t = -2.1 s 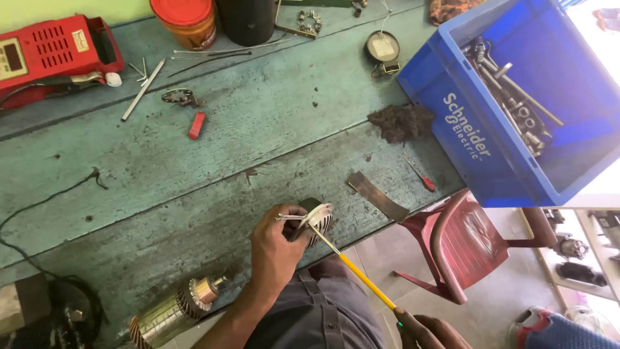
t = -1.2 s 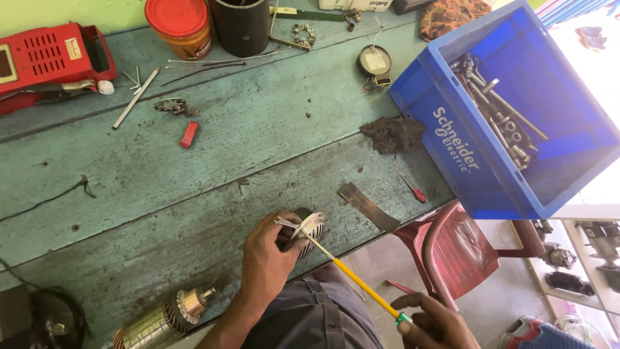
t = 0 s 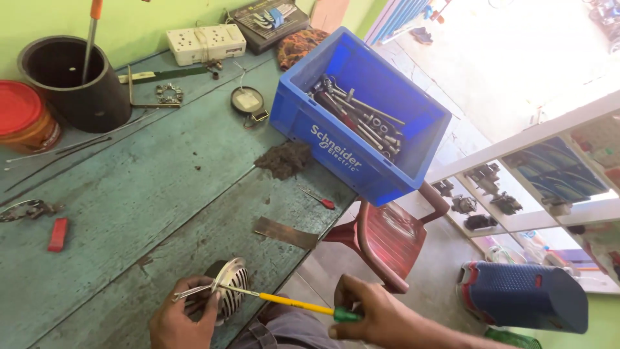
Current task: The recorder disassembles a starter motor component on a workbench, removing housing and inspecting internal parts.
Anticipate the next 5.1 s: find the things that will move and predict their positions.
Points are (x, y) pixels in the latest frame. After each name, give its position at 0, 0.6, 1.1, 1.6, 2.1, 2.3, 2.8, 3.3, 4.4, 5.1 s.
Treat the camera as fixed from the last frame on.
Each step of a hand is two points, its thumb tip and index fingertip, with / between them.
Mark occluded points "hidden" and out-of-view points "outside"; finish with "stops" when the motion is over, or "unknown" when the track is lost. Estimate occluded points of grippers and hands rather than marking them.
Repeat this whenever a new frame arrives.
round black horn with chrome grille: (222, 290) (224, 291) (228, 296) (228, 296) (222, 301) (224, 300) (237, 307) (244, 296) (252, 314) (230, 316)
yellow screwdriver with green handle: (295, 303) (293, 316) (296, 323) (293, 327) (270, 336) (286, 327) (271, 321) (278, 234) (339, 239) outside
small silver spanner: (193, 291) (202, 292) (205, 294) (207, 295) (206, 299) (208, 296) (221, 306) (200, 305) (181, 336) (276, 240)
left hand: (217, 292)/(209, 281) (223, 296)/(213, 285) (227, 297)/(218, 288) (229, 297)/(219, 289) (225, 300)/(217, 292) (226, 298)/(216, 290) (239, 308)/(231, 300) (228, 303)/(217, 296) (198, 333)/(184, 327) (255, 302)/(206, 305)
right hand: (335, 320)/(336, 313) (342, 317)/(341, 304) (345, 335)/(355, 314) (351, 308)/(348, 314) (347, 329)/(345, 306) (350, 319)/(345, 306) (334, 313)/(328, 299) (320, 247)/(316, 227) (278, 245)/(264, 229) (288, 224)/(274, 237)

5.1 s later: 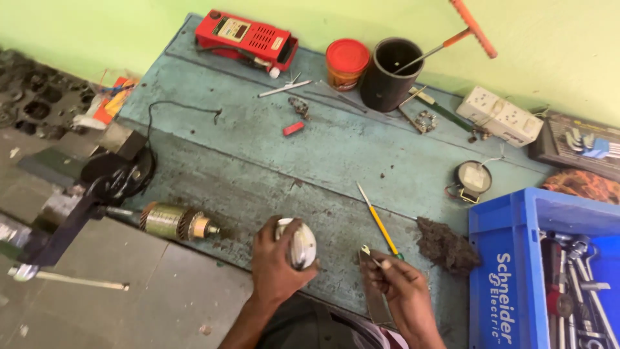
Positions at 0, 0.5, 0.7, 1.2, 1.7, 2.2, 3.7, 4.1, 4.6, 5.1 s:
round black horn with chrome grille: (295, 244) (266, 260) (252, 260) (256, 260) (258, 257) (252, 263) (266, 262) (260, 264) (260, 262) (266, 266)
small silver spanner: (373, 258) (309, 231) (289, 225) (281, 232) (292, 230) (304, 238) (298, 238) (300, 241) (294, 238) (298, 235)
left hand: (312, 263)/(298, 220) (236, 247)/(290, 221) (219, 243)/(280, 222) (235, 236)/(279, 234) (242, 236)/(282, 226) (232, 246)/(282, 234) (250, 249)/(292, 237) (240, 253)/(295, 239) (238, 249)/(292, 234) (247, 236)/(286, 247)
right hand: (394, 262)/(374, 255) (321, 229)/(318, 219) (298, 228)/(294, 217) (298, 233)/(287, 217) (308, 236)/(302, 226) (298, 240)/(299, 241) (301, 242)/(302, 234) (300, 246)/(303, 236) (301, 243)/(299, 233) (300, 237)/(299, 230)

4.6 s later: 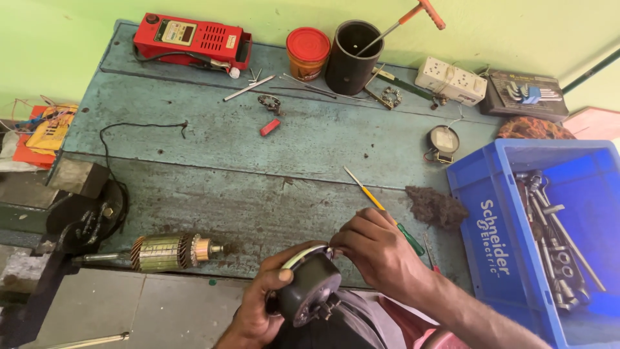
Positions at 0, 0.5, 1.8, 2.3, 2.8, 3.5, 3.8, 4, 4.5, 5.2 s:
small silver spanner: (332, 250) (333, 246) hidden (322, 247) (336, 249) (343, 248) (335, 250) (327, 250) (326, 247) (325, 262)
left hand: (287, 277)/(325, 247) (276, 261)/(314, 260) (283, 261)/(309, 250) (285, 266)/(318, 247) (288, 282)/(319, 241) (293, 272)/(319, 252) (297, 269)/(323, 272) (295, 268)/(318, 261) (283, 277)/(310, 252) (294, 281)/(320, 263)
right hand: (340, 253)/(336, 244) (337, 248)/(332, 241) (339, 250)/(325, 238) (329, 249)/(323, 243) (339, 254)/(337, 245) (347, 249)/(346, 242) (340, 253)/(335, 245) (342, 251)/(331, 240) (322, 255)/(323, 248) (339, 264)/(328, 256)

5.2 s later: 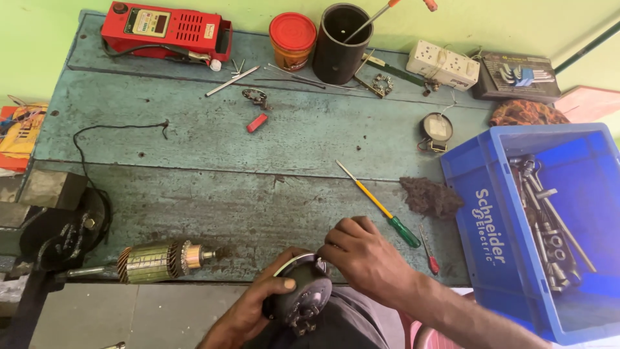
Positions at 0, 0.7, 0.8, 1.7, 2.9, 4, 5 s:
round black horn with chrome grille: (300, 291) (298, 288) (299, 288) (304, 278) (298, 271) (309, 277) (307, 276)
small silver spanner: (320, 260) (319, 256) (321, 254) (347, 252) (329, 235) (328, 245) (329, 242)
left hand: (289, 282)/(315, 260) (288, 284)/(311, 258) (287, 284)/(311, 260) (283, 280)/(310, 245) (282, 272)/(305, 239) (292, 268)/(317, 247) (295, 278)/(313, 243)
right hand: (334, 261)/(322, 253) (320, 257)/(321, 251) (321, 257)/(322, 251) (342, 260)/(341, 254) (323, 239)/(323, 237) (335, 244)/(330, 238) (327, 248)/(326, 242)

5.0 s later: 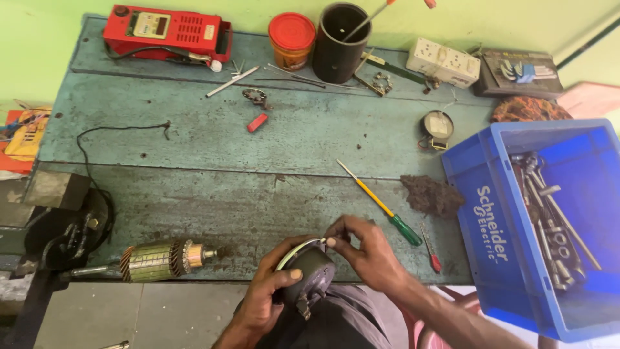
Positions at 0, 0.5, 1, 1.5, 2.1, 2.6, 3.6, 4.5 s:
round black horn with chrome grille: (306, 273) (307, 272) (307, 269) (306, 274) (303, 254) (300, 253) (265, 265) (284, 254)
small silver spanner: (329, 239) (325, 239) (329, 239) (333, 243) (335, 235) (325, 236) (304, 248) (304, 239)
left hand: (294, 275)/(312, 240) (298, 279)/(316, 242) (301, 277)/(315, 238) (297, 269)/(317, 243) (303, 228)/(316, 230) (316, 261)/(307, 234) (284, 276)/(268, 238) (291, 264)/(299, 240)
right hand: (327, 246)/(326, 239) (337, 244)/(328, 238) (329, 242)/(328, 241) (331, 247)/(331, 240) (331, 237)/(329, 232) (324, 239)/(324, 234) (296, 252)/(297, 250) (313, 242)/(308, 239)

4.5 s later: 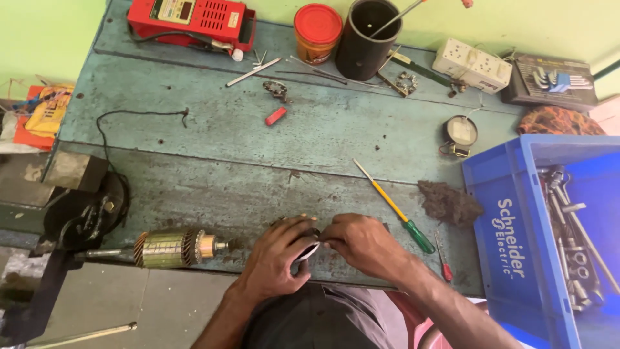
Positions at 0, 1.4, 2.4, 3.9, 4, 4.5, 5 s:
round black horn with chrome grille: (298, 252) (295, 216) (286, 208) (286, 198) (286, 209) (289, 206) (291, 204)
yellow screwdriver with green handle: (394, 207) (394, 207) (342, 262) (356, 249) (352, 254) (353, 250) (357, 250)
small silver spanner: (320, 238) (314, 189) (301, 178) (299, 169) (300, 178) stops
left hand: (304, 262)/(314, 239) (314, 218)/(303, 206) (307, 204)/(288, 200) (305, 198)/(288, 196) (306, 197)/(287, 198) stops
right hand: (328, 243)/(323, 239) (387, 201)/(403, 183) (371, 306)/(361, 270) (383, 279)/(378, 257) (386, 293)/(375, 258) (409, 295)/(374, 254) (410, 294)/(370, 253)

